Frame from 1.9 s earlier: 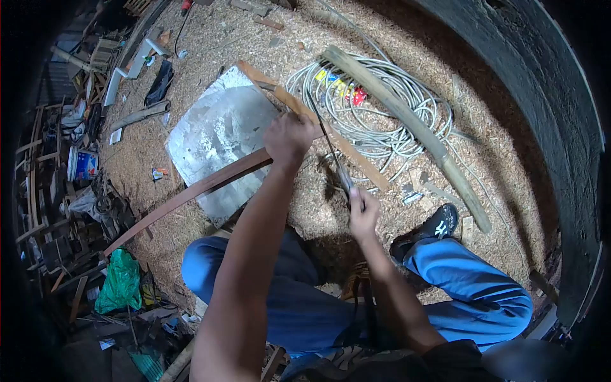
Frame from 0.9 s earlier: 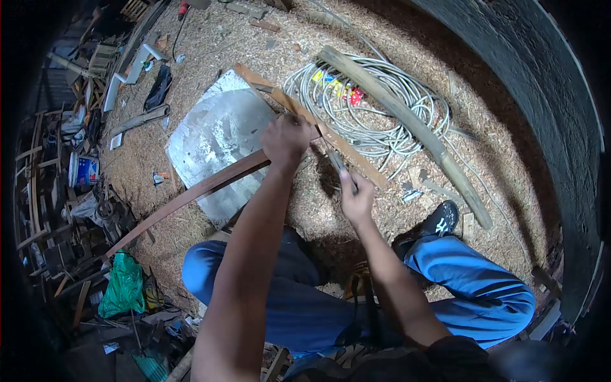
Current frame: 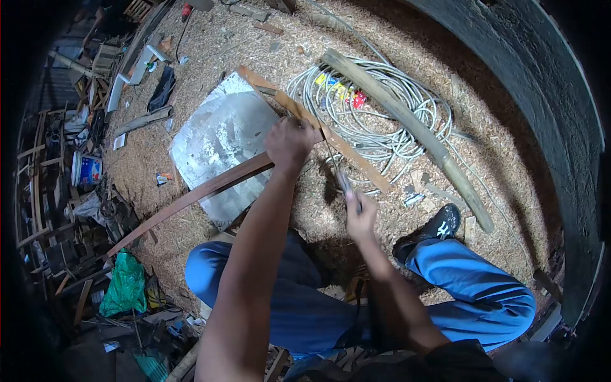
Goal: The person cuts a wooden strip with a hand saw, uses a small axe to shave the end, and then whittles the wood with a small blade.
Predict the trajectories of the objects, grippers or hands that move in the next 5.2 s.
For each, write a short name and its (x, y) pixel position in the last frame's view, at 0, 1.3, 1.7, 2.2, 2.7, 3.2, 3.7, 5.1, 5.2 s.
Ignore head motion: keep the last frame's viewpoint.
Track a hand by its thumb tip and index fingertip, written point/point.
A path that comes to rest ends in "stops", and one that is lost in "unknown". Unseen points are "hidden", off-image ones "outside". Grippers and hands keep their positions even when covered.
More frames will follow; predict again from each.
hand saw: (334, 162) (342, 187) (333, 158) (340, 175) (340, 180) (340, 177) (343, 189) (340, 180) (345, 195)
right hand: (349, 188)/(352, 202) (354, 210)/(357, 223) (346, 190)/(350, 203) (363, 209)/(362, 202) (360, 209)/(358, 222) (351, 209)/(352, 217) (354, 218)/(354, 226) (353, 209)/(352, 219) (358, 221)/(356, 229)

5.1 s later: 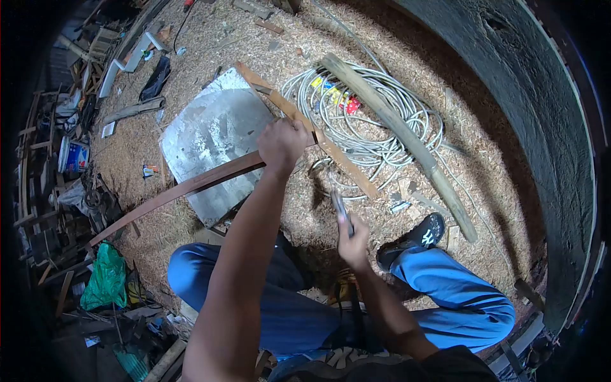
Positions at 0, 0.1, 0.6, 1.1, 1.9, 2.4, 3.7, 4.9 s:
hand saw: (331, 183) (335, 198) (336, 198) (333, 199) (358, 180) (341, 198) (330, 186) (328, 174)
right hand: (342, 213)/(340, 223) (347, 225)/(344, 233) (344, 228)/(345, 235) (344, 232)/(346, 244) (384, 212)/(385, 226) (361, 236)/(363, 246) (340, 209)/(339, 228) (338, 195)/(337, 218)

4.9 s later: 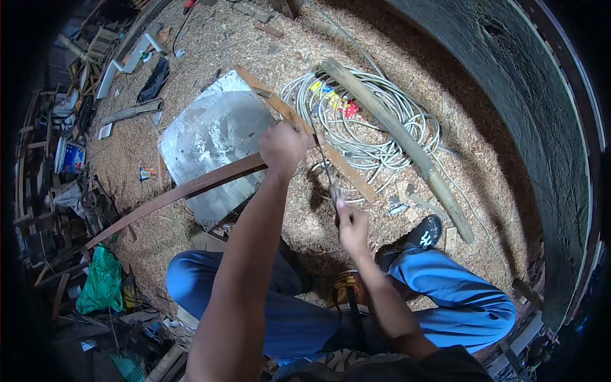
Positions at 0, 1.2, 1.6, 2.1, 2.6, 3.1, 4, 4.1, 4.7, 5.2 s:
hand saw: (328, 177) (330, 181) (332, 185) (333, 191) (334, 196) (333, 189) (334, 195) (331, 184) (324, 159) (324, 157)
right hand: (339, 197)/(338, 220) (342, 205)/(345, 230) (344, 208)/(345, 232) (344, 212)/(343, 233) (345, 218)/(343, 239) (347, 212)/(346, 234) (345, 212)/(343, 233) (346, 206)/(346, 230) (340, 178)/(337, 202) (340, 174)/(337, 201)

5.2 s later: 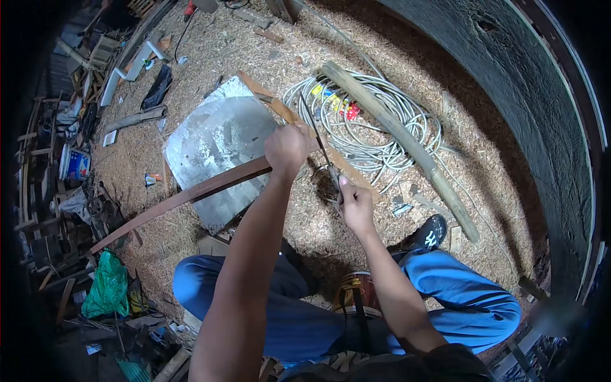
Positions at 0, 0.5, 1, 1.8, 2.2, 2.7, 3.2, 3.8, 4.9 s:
hand saw: (327, 159) (327, 162) (330, 170) (337, 203) (334, 183) (335, 183) (339, 196) (332, 176) (325, 157)
right hand: (343, 176)/(341, 202) (343, 180)/(342, 208) (344, 189)/(342, 215) (350, 223)/(352, 244) (346, 205)/(346, 228) (347, 206)/(347, 227) (351, 212)/(350, 235) (345, 193)/(343, 216) (340, 175)/(338, 200)

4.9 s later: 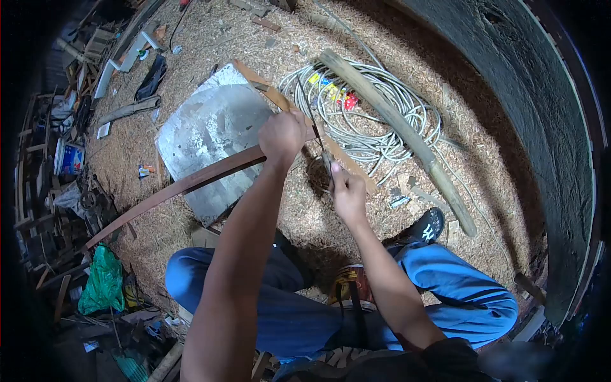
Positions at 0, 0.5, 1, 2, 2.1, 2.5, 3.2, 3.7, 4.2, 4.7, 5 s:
hand saw: (322, 146) (323, 150) (327, 161) (333, 178) (334, 187) (335, 186) (321, 143) (321, 141) (322, 143) (322, 144) (329, 167)
right hand: (337, 165)/(334, 191) (337, 168)/(334, 193) (340, 178)/(339, 201) (345, 197)/(344, 219) (348, 208)/(346, 231) (347, 209)/(348, 229) (336, 158)/(334, 181) (335, 161)/(333, 185) (339, 156)/(335, 182) (337, 160)/(333, 184) (345, 188)/(343, 209)

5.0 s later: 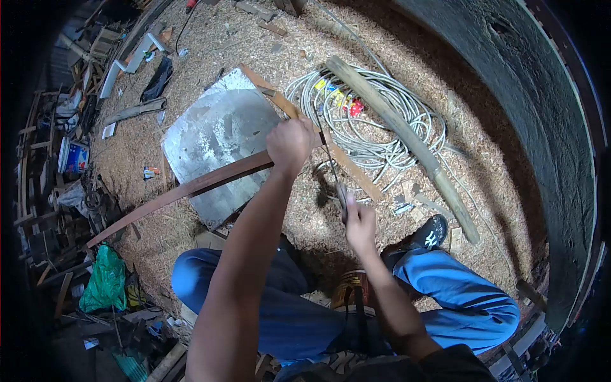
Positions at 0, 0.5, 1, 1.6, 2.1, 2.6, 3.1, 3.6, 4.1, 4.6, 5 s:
long reddish wooden strip: (200, 183) (201, 182) (202, 183) (202, 182) (201, 183) (200, 181) (189, 187) (184, 191) (173, 225) (180, 228) (177, 222)
hand saw: (335, 174) (332, 163) (333, 164) (334, 164) (332, 158) (339, 142) (382, 129) (363, 133) (348, 160) stops
left hand: (305, 117)/(297, 132) (304, 116)/(296, 131) (302, 114)/(297, 130) (301, 115)/(297, 132) (304, 118)/(299, 132) (303, 116)/(298, 131) (304, 114)/(294, 126) (279, 142)/(273, 122) (271, 151)/(277, 134) (300, 138)/(309, 121) (299, 135)/(305, 122)
right hand: (350, 195)/(348, 215) (346, 180)/(342, 205) (349, 184)/(345, 211) (352, 180)/(346, 212) (348, 174)/(341, 202) (355, 140)/(346, 159) (382, 140)/(383, 149) (350, 166)/(356, 161) (373, 97)/(367, 86) (345, 152)/(347, 122) (325, 133)/(346, 130)

